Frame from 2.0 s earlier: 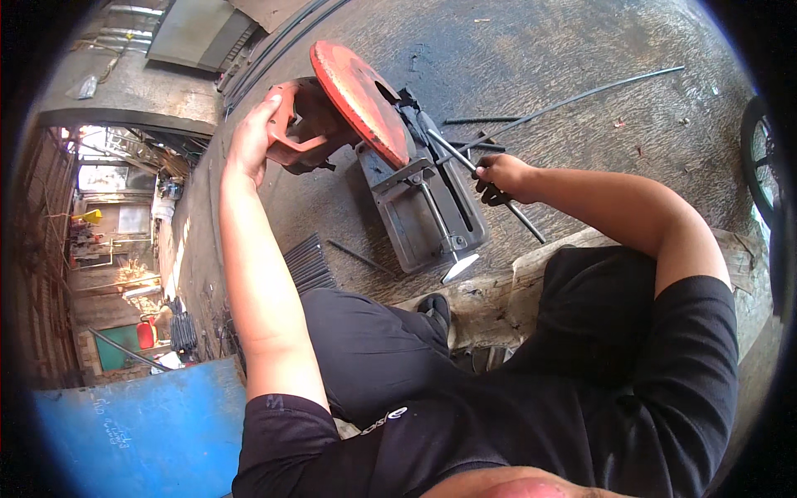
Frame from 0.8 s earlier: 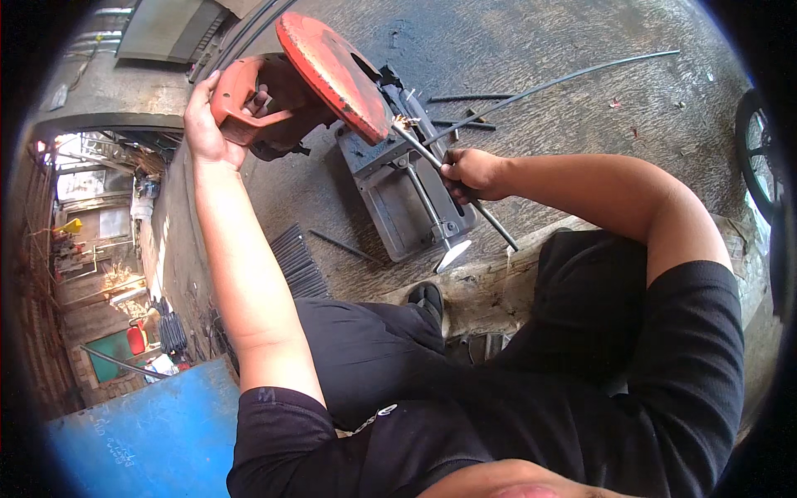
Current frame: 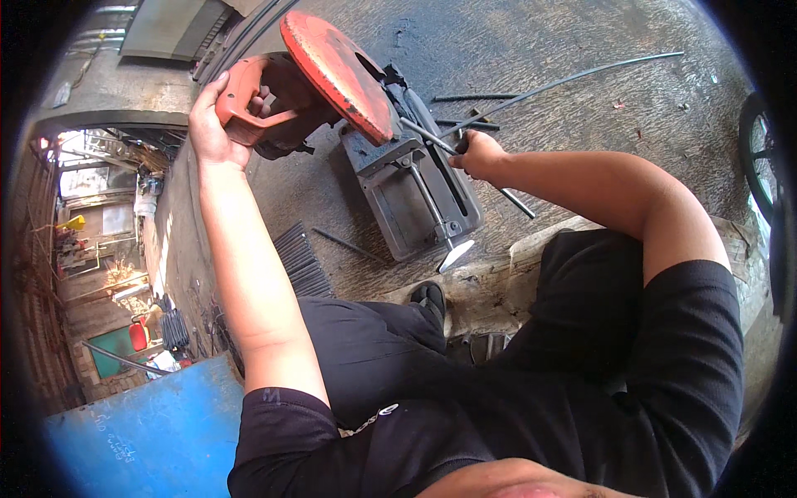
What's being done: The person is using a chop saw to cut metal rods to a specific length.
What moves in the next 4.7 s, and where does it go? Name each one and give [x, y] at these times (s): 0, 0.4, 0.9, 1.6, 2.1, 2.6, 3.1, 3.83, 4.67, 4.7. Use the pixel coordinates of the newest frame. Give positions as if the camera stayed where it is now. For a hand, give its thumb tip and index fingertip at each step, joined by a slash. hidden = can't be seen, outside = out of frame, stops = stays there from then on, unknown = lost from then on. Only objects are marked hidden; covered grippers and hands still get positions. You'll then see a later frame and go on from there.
short metal rod: [471, 167] [465, 171] [454, 182] [478, 121] [465, 84] [470, 88] stops
right hand: [449, 165]/[460, 154] [446, 168]/[453, 164] [442, 170]/[446, 177] [457, 116]/[466, 115] [436, 94]/[441, 84] [436, 97]/[441, 88] stops

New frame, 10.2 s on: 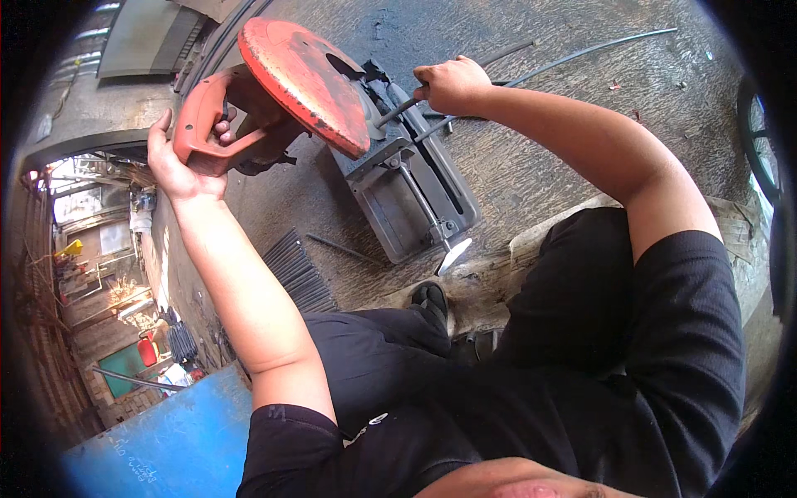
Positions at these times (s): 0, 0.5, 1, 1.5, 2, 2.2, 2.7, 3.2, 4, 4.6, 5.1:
short metal rod: [453, 77] [454, 78] [449, 124] [453, 137] [447, 154] [447, 153] [448, 149] [448, 149] [444, 157] [446, 152] [450, 140]
right hand: [420, 94]/[425, 85] [420, 95]/[426, 86] [427, 125]/[434, 123] [432, 137]/[441, 132] [424, 150]/[429, 150] [423, 147]/[430, 150] [420, 145]/[430, 143] [424, 152]/[432, 137] [425, 152]/[429, 151] [425, 143]/[427, 149] [418, 141]/[426, 132]

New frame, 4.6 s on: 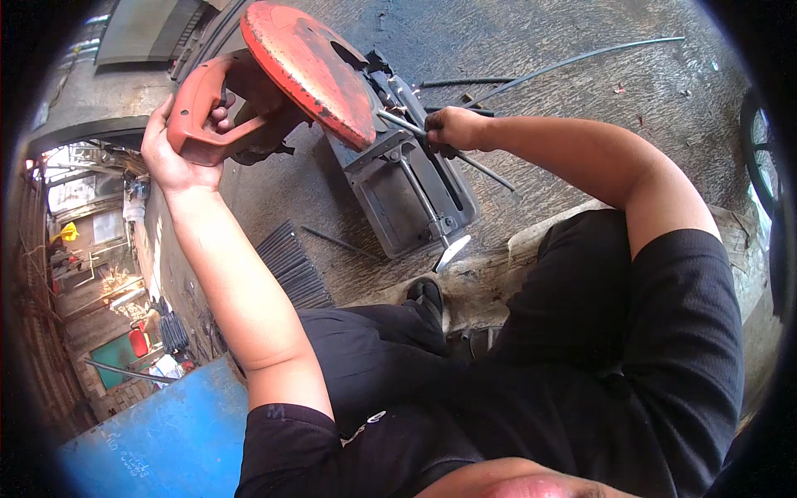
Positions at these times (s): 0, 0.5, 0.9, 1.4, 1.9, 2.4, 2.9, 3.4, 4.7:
short metal rod: [448, 147] [453, 135] [454, 138] [448, 148] [466, 106] [457, 70] stops
right hand: [427, 137]/[429, 143] [421, 135]/[428, 126] [425, 138]/[433, 128] [425, 140]/[429, 142] [431, 111]/[435, 109] [415, 88]/[414, 79] [416, 91]/[415, 83] [415, 95]/[414, 85] [416, 98]/[415, 86]

